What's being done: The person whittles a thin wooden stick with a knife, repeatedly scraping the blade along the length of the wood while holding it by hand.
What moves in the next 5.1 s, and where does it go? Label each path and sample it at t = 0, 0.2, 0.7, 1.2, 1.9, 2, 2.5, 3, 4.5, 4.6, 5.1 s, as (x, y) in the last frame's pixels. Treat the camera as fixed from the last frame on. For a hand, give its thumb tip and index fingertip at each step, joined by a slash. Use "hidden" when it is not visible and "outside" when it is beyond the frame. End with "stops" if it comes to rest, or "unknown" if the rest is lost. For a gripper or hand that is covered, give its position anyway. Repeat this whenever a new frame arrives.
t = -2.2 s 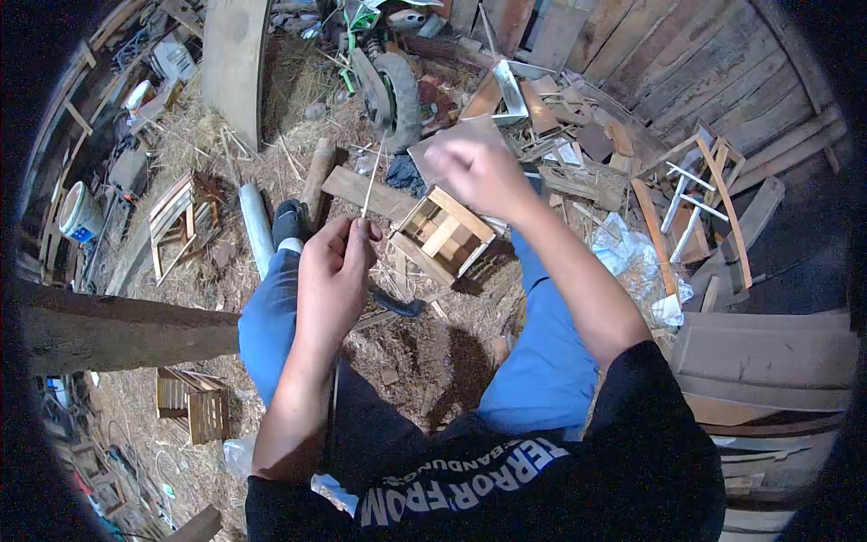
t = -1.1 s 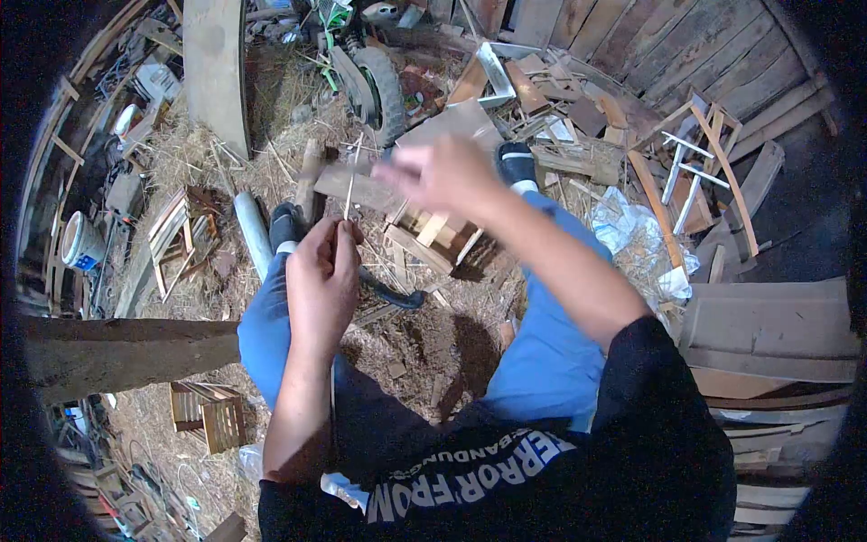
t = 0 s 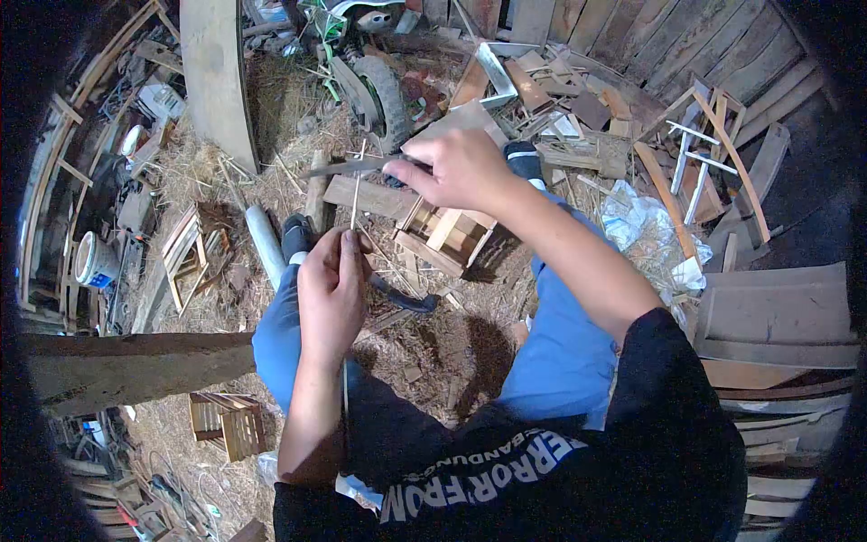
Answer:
thin wooden stick: (351, 252) (350, 254) (343, 254) (351, 251) (355, 257) (347, 257) (354, 255) (384, 226) (391, 56) (392, 60) (394, 87)
knife with dark handle: (379, 165) (378, 172) (390, 149) (371, 200) (384, 177) (384, 176) (401, 104) (442, 82) (506, 24) (505, 24) (500, 28)
left hand: (352, 236)/(368, 254) (353, 238)/(366, 255) (343, 235)/(359, 253) (349, 229)/(367, 246) (353, 230)/(370, 249) (343, 229)/(361, 246) (350, 224)/(367, 245) (381, 200)/(402, 214) (298, 98)/(306, 98) (320, 101)/(325, 98) (359, 111)/(352, 110)
right hand: (388, 174)/(420, 173) (384, 183)/(421, 180) (390, 163)/(424, 168) (383, 199)/(419, 198) (381, 193)/(419, 192) (383, 183)/(421, 182) (401, 115)/(426, 127) (443, 80)/(439, 101) (465, 33)/(455, 40) (463, 33)/(459, 45) (455, 39)/(452, 53)

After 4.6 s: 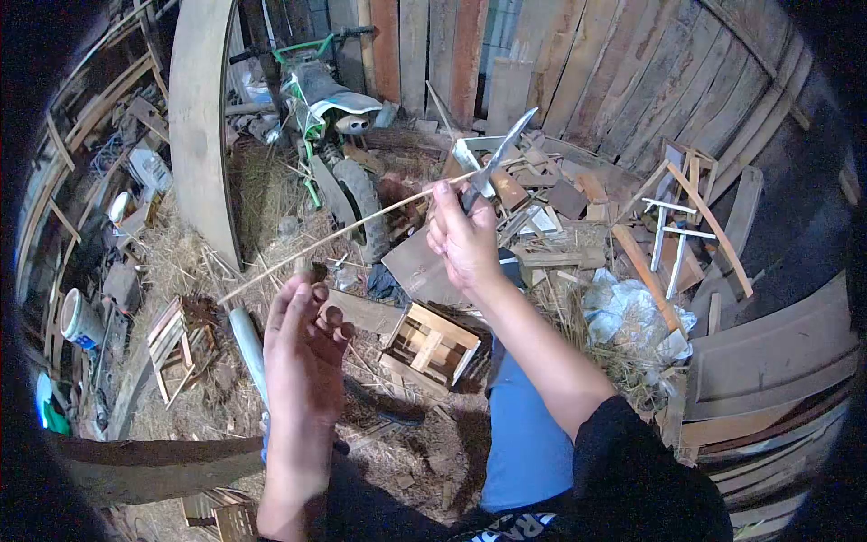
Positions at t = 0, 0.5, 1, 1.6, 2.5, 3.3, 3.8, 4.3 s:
thin wooden stick: (368, 218) (372, 255) (265, 258) (252, 259) (351, 269) (369, 277) (356, 301) (341, 290)
knife with dark handle: (486, 169) (481, 178) (486, 187) (465, 178) (379, 252) (480, 178) (459, 201) (408, 223)
left hand: (297, 285)/(303, 276) (338, 285)/(332, 279) (267, 270)/(281, 262) (258, 273)/(269, 257) (347, 303)/(355, 304) (339, 319)/(338, 314) (367, 308)/(360, 309) (354, 275)/(358, 278)
right hand: (442, 183)/(438, 198) (433, 194)/(430, 209) (457, 185)/(444, 201) (435, 197)/(425, 216) (384, 263)/(394, 279) (464, 189)/(452, 189) (444, 205)/(432, 211) (414, 222)/(414, 253)

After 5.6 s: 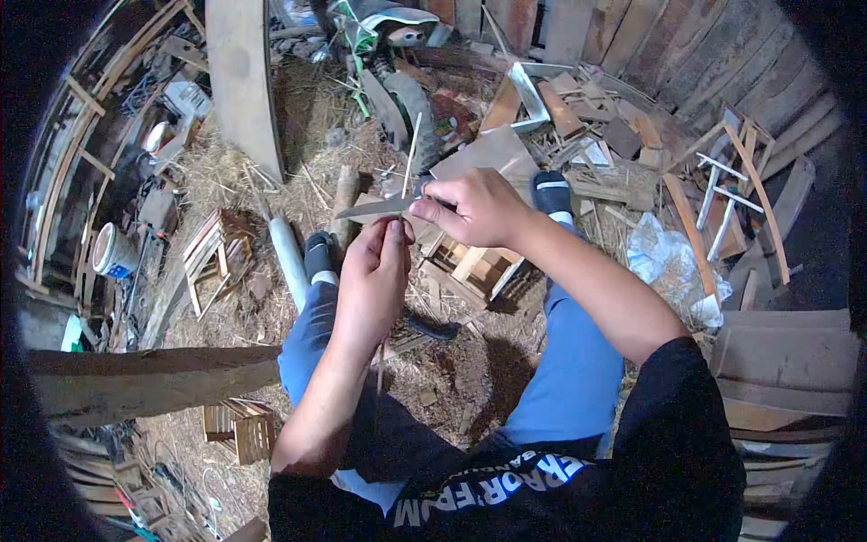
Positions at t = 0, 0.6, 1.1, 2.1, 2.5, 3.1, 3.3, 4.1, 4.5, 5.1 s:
thin wooden stick: (397, 251) (400, 252) (389, 265) (423, 257) (432, 251) (410, 263) (406, 267) (380, 274) stops
knife with dark handle: (404, 203) (424, 197) (415, 200) (486, 115) (463, 137) (423, 218) (424, 220) (400, 224) (429, 184) (404, 213)
left hand: (399, 222)/(413, 236) (405, 237)/(413, 248) (395, 252)/(399, 267) (428, 243)/(435, 256) (439, 219)/(455, 234) (420, 235)/(430, 244) (414, 246)/(420, 249) (383, 243)/(397, 256) stops
right hand: (416, 212)/(445, 210) (426, 203)/(451, 205) (425, 208)/(449, 204) (460, 127)/(465, 139) (443, 154)/(447, 170) (426, 227)/(447, 220) (425, 225)/(455, 215) (404, 223)/(422, 209) (421, 181)/(431, 189) (398, 224)/(438, 210)

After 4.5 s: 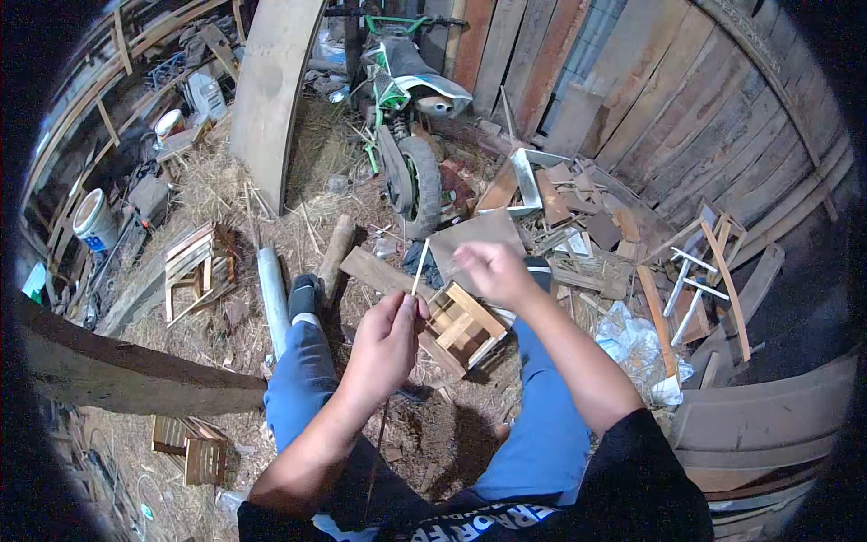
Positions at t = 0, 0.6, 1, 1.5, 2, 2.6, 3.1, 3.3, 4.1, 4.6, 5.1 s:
knife with dark handle: (458, 257) (435, 280) (462, 255) (443, 266) (449, 268) (435, 234) (418, 292) (437, 270) (427, 271) (418, 288) (456, 258)
right hand: (454, 254)/(457, 262) (431, 288)/(463, 282) (458, 252)/(466, 265) (440, 271)/(465, 271) (445, 275)/(451, 270) (436, 231)/(451, 250) (423, 296)/(442, 293) (436, 275)/(460, 274) (426, 282)/(454, 273) (422, 294)/(445, 292) (457, 256)/(467, 266)

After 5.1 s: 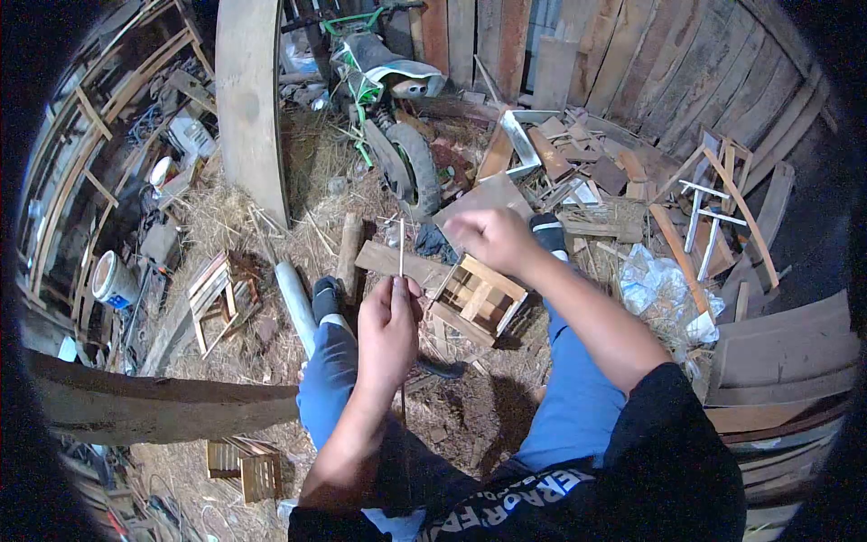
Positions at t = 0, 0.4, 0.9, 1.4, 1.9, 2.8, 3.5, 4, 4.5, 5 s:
thin wooden stick: (402, 309) (421, 312) (426, 308) (431, 310) (423, 307) (420, 307) (450, 317) (447, 319) (430, 308) (440, 323)
knife with dark handle: (444, 228) (449, 206) (434, 253) (432, 268) (453, 212) (428, 257) (485, 173) (467, 188) (439, 261) (487, 164)
left hand: (403, 278)/(417, 296) (422, 284)/(435, 302) (426, 280)/(436, 302) (429, 276)/(443, 296) (424, 277)/(440, 297) (424, 278)/(435, 292) (455, 287)/(467, 301) (449, 291)/(462, 304) (432, 276)/(444, 290) (442, 294)/(458, 306)
right hand: (443, 226)/(459, 234) (446, 205)/(473, 216) (437, 247)/(464, 244) (435, 276)/(458, 261) (447, 219)/(452, 227) (433, 262)/(459, 252) (478, 178)/(493, 201) (465, 188)/(488, 210) (440, 263)/(456, 260) (485, 167)/(489, 184)

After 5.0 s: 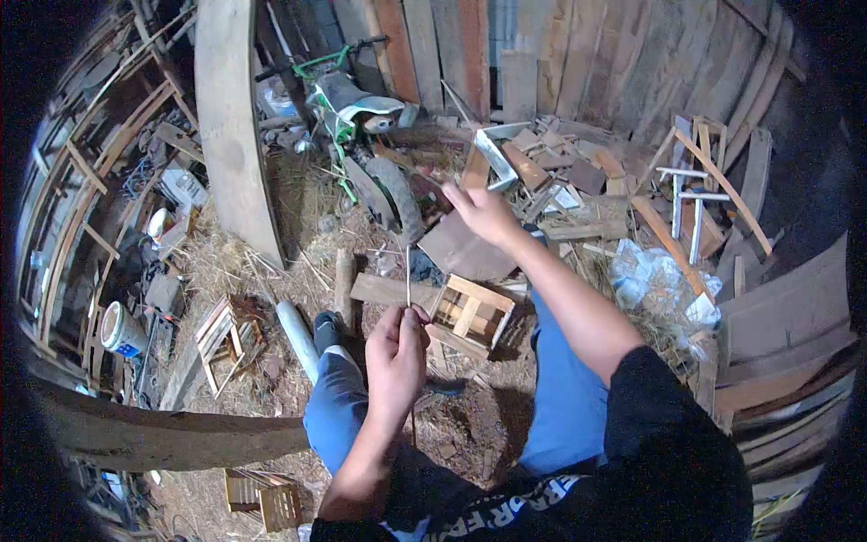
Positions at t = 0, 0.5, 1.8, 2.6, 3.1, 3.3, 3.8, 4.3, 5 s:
thin wooden stick: (410, 336) (384, 326) (393, 323) (397, 329) (391, 332) (388, 333) (380, 336) (388, 334) (383, 329)
knife with dark handle: (447, 187) (397, 252) (404, 255) (417, 277) (408, 281) (407, 287) (410, 257) (410, 257) (422, 235)
left hand: (410, 310)/(426, 319) (375, 299)/(394, 308) (391, 301)/(404, 306) (401, 313)/(411, 322) (394, 323)/(404, 329) (390, 323)/(400, 329) (386, 320)/(396, 329) (393, 321)/(402, 330) (388, 309)/(401, 320)
right hand: (444, 191)/(453, 206) (407, 260)/(408, 254) (417, 265)/(422, 260) (417, 276)/(429, 271) (409, 288)/(429, 280) (405, 291)/(429, 282) (405, 267)/(427, 263) (410, 260)/(433, 258) (418, 240)/(438, 243)

